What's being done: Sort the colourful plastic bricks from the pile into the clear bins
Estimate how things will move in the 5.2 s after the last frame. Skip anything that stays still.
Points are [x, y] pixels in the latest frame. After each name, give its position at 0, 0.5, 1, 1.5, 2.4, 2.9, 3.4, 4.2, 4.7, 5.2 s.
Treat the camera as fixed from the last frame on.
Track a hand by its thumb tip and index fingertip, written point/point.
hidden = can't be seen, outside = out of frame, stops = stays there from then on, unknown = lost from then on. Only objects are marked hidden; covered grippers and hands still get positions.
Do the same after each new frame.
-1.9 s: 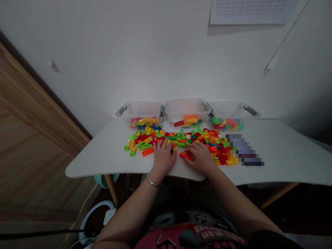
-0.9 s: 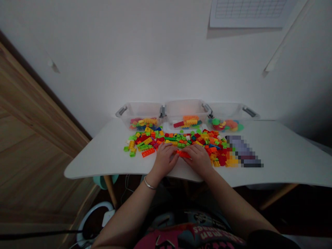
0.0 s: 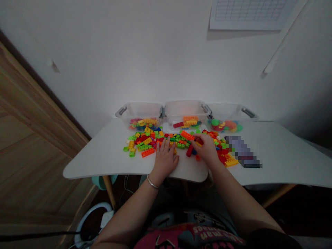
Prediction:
long orange brick: [187, 136] [193, 107] [189, 111] hidden hidden hidden hidden hidden hidden hidden
dark red brick: [190, 151] [190, 151] [190, 151] [190, 151] [190, 151] [191, 150] [191, 140] [190, 108] [185, 120] hidden
right hand: [192, 140]/[193, 138] [196, 112]/[197, 109] [192, 111]/[193, 109] [195, 114]/[195, 110] [187, 155]/[189, 146] [188, 155]/[190, 145] [187, 144]/[192, 137] [186, 111]/[192, 109] [186, 112]/[193, 107] [197, 128]/[200, 122]

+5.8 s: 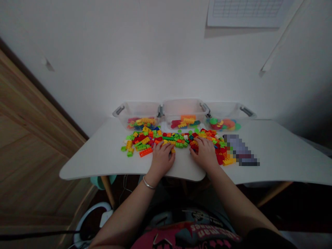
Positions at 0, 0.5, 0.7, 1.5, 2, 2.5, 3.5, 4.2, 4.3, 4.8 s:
small teal brick: hidden [190, 138] [190, 139] [192, 139] [197, 101] [195, 105] hidden hidden hidden hidden
left hand: [173, 152]/[174, 146] [173, 153]/[174, 146] [173, 153]/[174, 146] [173, 153]/[174, 146] [173, 153]/[174, 146] [173, 153]/[174, 146] [173, 153]/[174, 146] [172, 151]/[172, 144] [170, 149]/[171, 141] [177, 137]/[178, 139]
right hand: [191, 148]/[194, 139] [189, 143]/[191, 135] [190, 142]/[191, 137] [191, 137]/[196, 136] [195, 103]/[199, 101] [192, 106]/[197, 103] [180, 139]/[179, 134] [180, 138]/[181, 136] [180, 138]/[181, 135] [177, 139]/[179, 137]

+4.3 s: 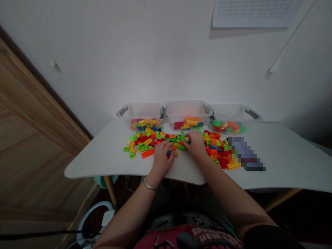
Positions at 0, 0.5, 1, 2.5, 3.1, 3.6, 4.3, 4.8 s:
small lime green brick: hidden [181, 139] [157, 117] hidden hidden hidden hidden hidden
small yellow brick: hidden hidden hidden hidden hidden [176, 136] [146, 103] hidden
left hand: [173, 151]/[174, 144] [180, 140]/[181, 141] [155, 119]/[155, 117] [174, 127]/[176, 126] [177, 136]/[175, 136] [176, 136]/[175, 136] [145, 105]/[145, 104] unknown

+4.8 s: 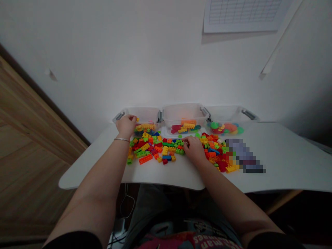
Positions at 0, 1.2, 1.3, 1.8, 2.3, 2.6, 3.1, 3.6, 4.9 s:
small lime green brick: hidden hidden hidden hidden hidden [179, 140] [160, 125] [136, 115] hidden
right hand: [186, 143]/[183, 141] [189, 145]/[184, 139] [189, 145]/[184, 139] [188, 144]/[184, 139] [188, 144]/[184, 139] [189, 145]/[184, 139] [187, 145]/[184, 140] [187, 144]/[184, 140] [191, 140]/[187, 136]

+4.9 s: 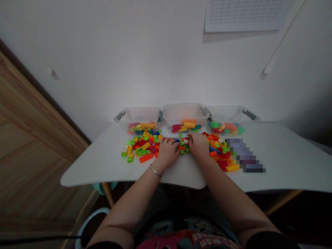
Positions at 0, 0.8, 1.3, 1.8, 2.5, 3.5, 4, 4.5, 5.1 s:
small lime green brick: hidden hidden hidden hidden [177, 137] [148, 113] hidden hidden hidden
left hand: [180, 149]/[180, 144] [177, 148]/[179, 143] [178, 143]/[180, 141] [180, 141]/[183, 139] [179, 142]/[178, 140] [150, 115]/[147, 111] [148, 117]/[146, 115] [148, 116]/[148, 113] [183, 152]/[184, 148]
right hand: [191, 139]/[188, 135] [184, 147]/[182, 143] [188, 147]/[185, 141] stops

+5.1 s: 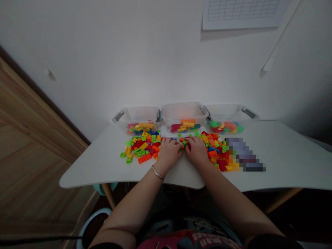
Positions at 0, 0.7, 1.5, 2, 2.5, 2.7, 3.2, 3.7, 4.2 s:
small lime green brick: hidden [177, 145] [181, 141] [174, 132] [139, 110] [143, 116] hidden hidden hidden
left hand: [182, 152]/[182, 148] [179, 146]/[178, 144] [179, 143]/[177, 142] [174, 133]/[174, 132] [138, 112]/[140, 110] [143, 116]/[142, 116] [142, 117]/[140, 115] [151, 124]/[149, 118] [178, 148]/[177, 145]
right hand: [187, 145]/[185, 140] [186, 146]/[185, 145] [188, 145]/[186, 141] [189, 145]/[186, 141] [189, 146]/[186, 141] [189, 145]/[187, 140] [189, 145]/[189, 134] [188, 145]/[188, 136] [188, 145]/[188, 136]

